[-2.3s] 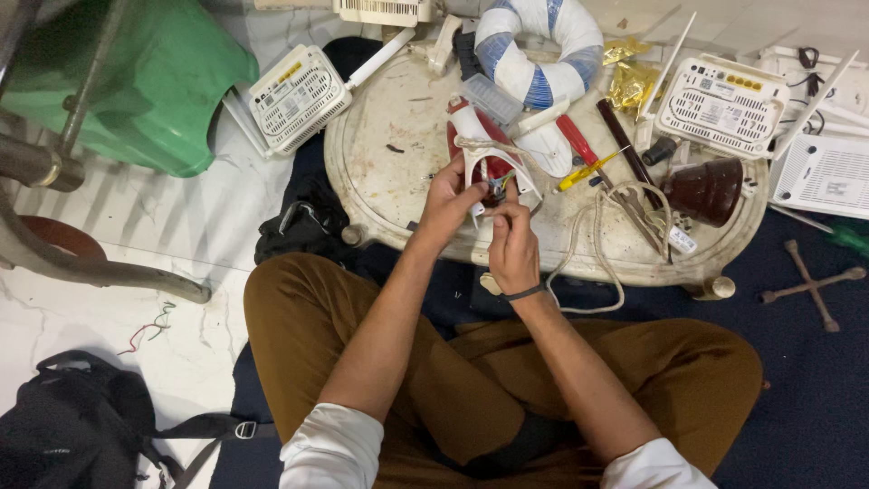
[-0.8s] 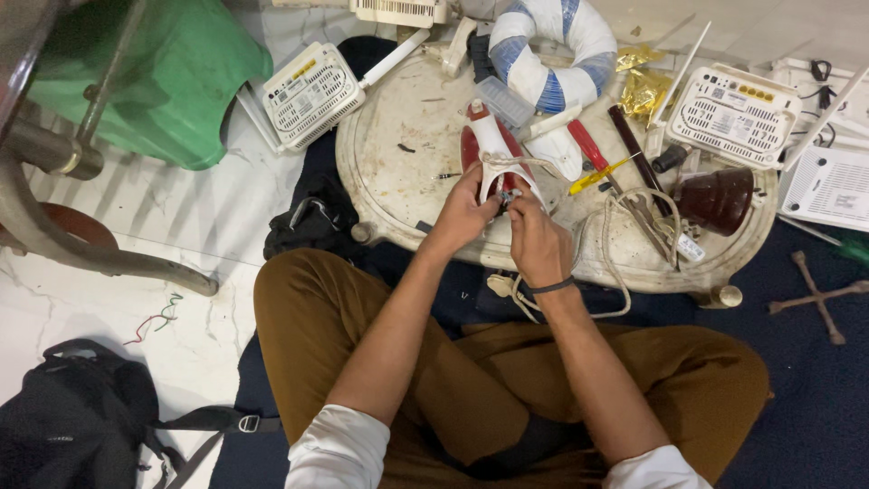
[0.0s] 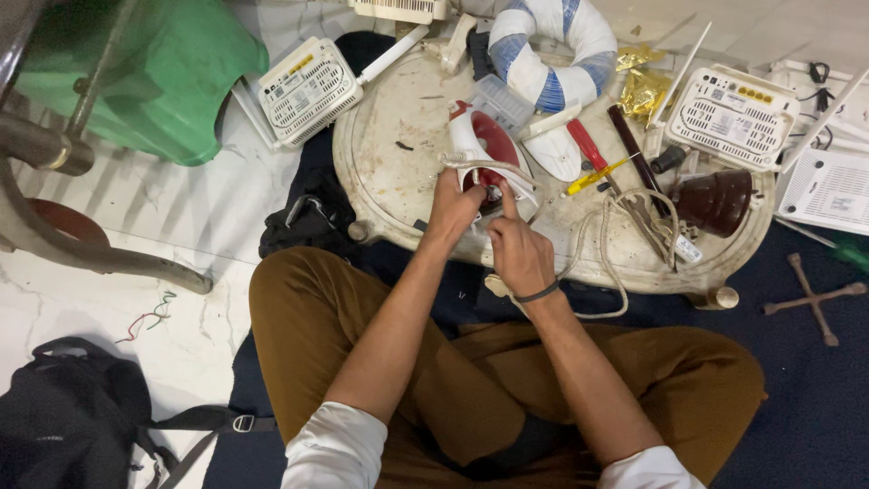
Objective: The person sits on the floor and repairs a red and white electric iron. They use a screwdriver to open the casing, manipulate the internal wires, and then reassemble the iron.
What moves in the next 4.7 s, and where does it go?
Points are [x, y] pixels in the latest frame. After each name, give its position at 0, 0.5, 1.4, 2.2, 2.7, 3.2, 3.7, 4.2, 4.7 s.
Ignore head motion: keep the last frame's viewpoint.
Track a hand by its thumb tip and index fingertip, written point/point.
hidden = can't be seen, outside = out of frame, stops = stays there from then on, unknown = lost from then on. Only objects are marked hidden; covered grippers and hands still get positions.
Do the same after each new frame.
left hand: [480, 189]/[486, 166] [480, 192]/[484, 174] [500, 180]/[492, 168] [480, 166]/[484, 159] [496, 186]/[501, 172] [492, 177]/[498, 170] [501, 176]/[508, 175] [482, 166]/[491, 167] [477, 163]/[485, 166]
right hand: [492, 232]/[499, 225] [494, 225]/[499, 218] [493, 225]/[498, 218] [522, 211]/[511, 210] [499, 207]/[512, 199] [508, 203]/[516, 194] [524, 194]/[527, 184] [492, 208]/[494, 196] [490, 207]/[495, 190]

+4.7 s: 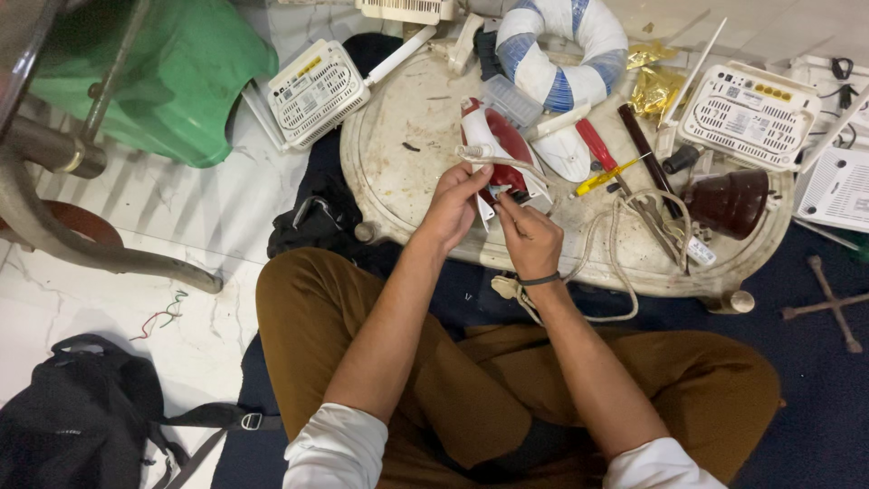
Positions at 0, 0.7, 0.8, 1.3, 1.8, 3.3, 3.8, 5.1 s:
left hand: [485, 165]/[493, 167] [505, 175]/[514, 176] [503, 174]/[513, 173] [516, 189]/[515, 169] [508, 183]/[502, 168] [488, 171]/[481, 161] [491, 184]/[488, 168] [502, 196]/[505, 170]
right hand: [498, 209]/[503, 192] [513, 201]/[525, 191] [518, 199]/[530, 191] [527, 198]/[535, 192] [522, 197]/[527, 185] [503, 207]/[494, 183] [515, 202]/[510, 180] [527, 196]/[529, 191]

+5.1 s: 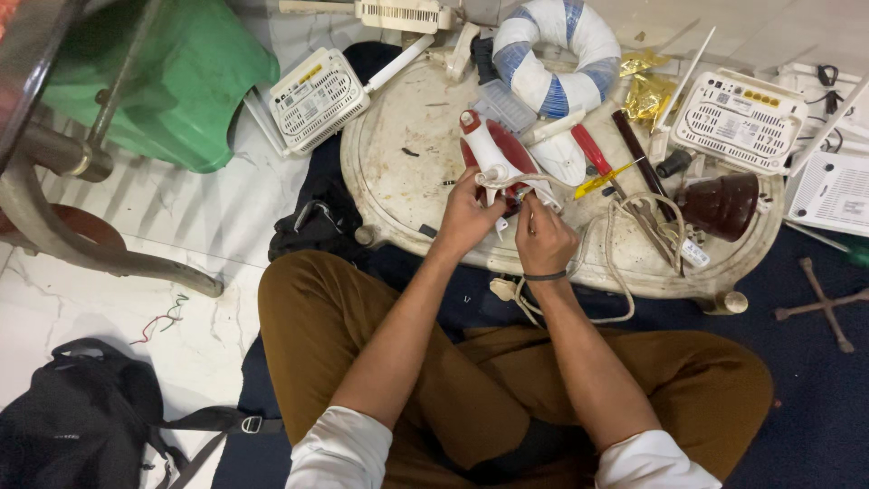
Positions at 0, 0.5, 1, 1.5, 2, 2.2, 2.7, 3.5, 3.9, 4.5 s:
red and white electric iron: [500, 166] [495, 162] [496, 162] [492, 158] [495, 160] [493, 161] [490, 158] [486, 160] stops
left hand: [503, 201]/[505, 176] [503, 200]/[505, 183] [500, 197]/[502, 175] [496, 192]/[495, 171] [499, 195]/[497, 169] [505, 199]/[502, 175] [497, 188]/[489, 173] [486, 187]/[487, 175] [484, 184]/[484, 174] [492, 178]/[482, 165]
right hand: [526, 201]/[529, 196] [529, 208]/[530, 199] [527, 207]/[516, 203] [529, 206]/[514, 193] [501, 222]/[518, 185] [501, 225]/[518, 185] [502, 224]/[517, 179] [500, 227]/[499, 184] [503, 227]/[501, 183] [502, 228]/[494, 191]

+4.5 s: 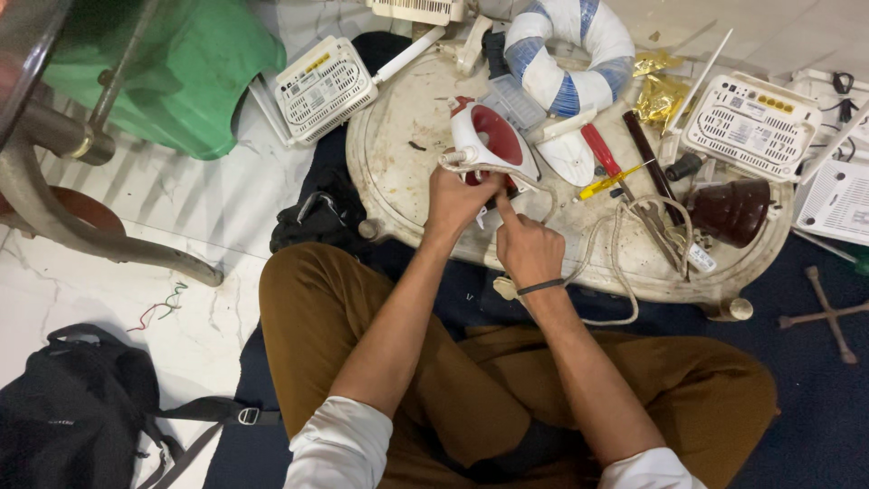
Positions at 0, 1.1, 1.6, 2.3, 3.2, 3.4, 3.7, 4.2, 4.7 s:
red and white electric iron: [490, 153] [505, 174] [504, 177] [506, 172] [497, 167] stops
left hand: [498, 174]/[489, 161] [496, 186]/[499, 170] [498, 180]/[499, 167] [510, 184]/[510, 170] [497, 172]/[496, 162] [505, 181]/[501, 167] [497, 177]/[496, 169] [488, 169]/[487, 158] [501, 174]/[499, 162]
right hand: [507, 225]/[500, 188] [517, 197]/[528, 188] [519, 186]/[530, 180] [523, 185]/[531, 171] [516, 170]/[532, 170] [524, 166]/[539, 166] [517, 169]/[532, 172] [507, 174]/[519, 167] [517, 168]/[519, 162]

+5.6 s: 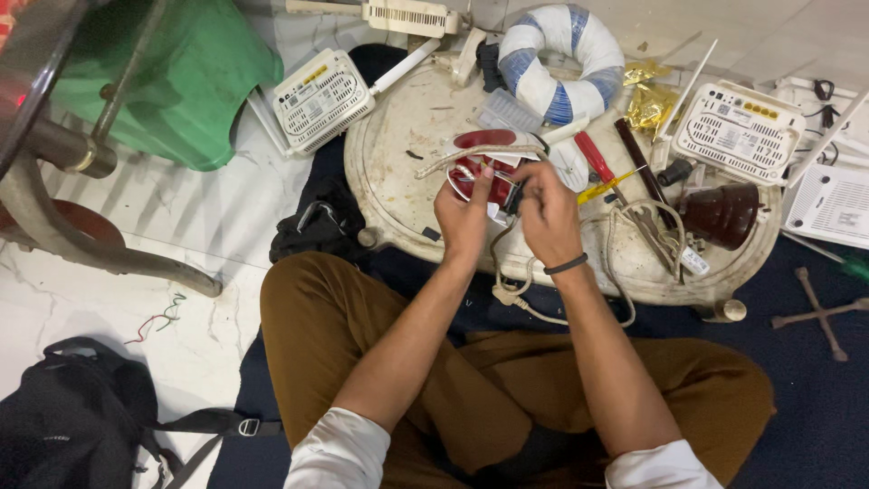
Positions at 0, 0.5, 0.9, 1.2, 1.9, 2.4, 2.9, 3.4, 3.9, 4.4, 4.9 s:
red and white electric iron: [489, 171] [489, 169] [489, 170] [497, 171] [502, 171] stops
left hand: [488, 171]/[486, 166] [487, 170]/[485, 168] [486, 171]/[487, 171] [494, 176]/[492, 173] [504, 180]/[499, 173] [504, 180]/[500, 177] stops
right hand: [533, 194]/[520, 178] [530, 204]/[513, 192] [519, 196]/[518, 177] [520, 195]/[524, 187] [518, 197]/[521, 182] [517, 196]/[521, 183] [518, 193]/[523, 183] [520, 192]/[525, 184] [524, 188]/[529, 184] [510, 201]/[517, 179] [512, 200]/[519, 179]

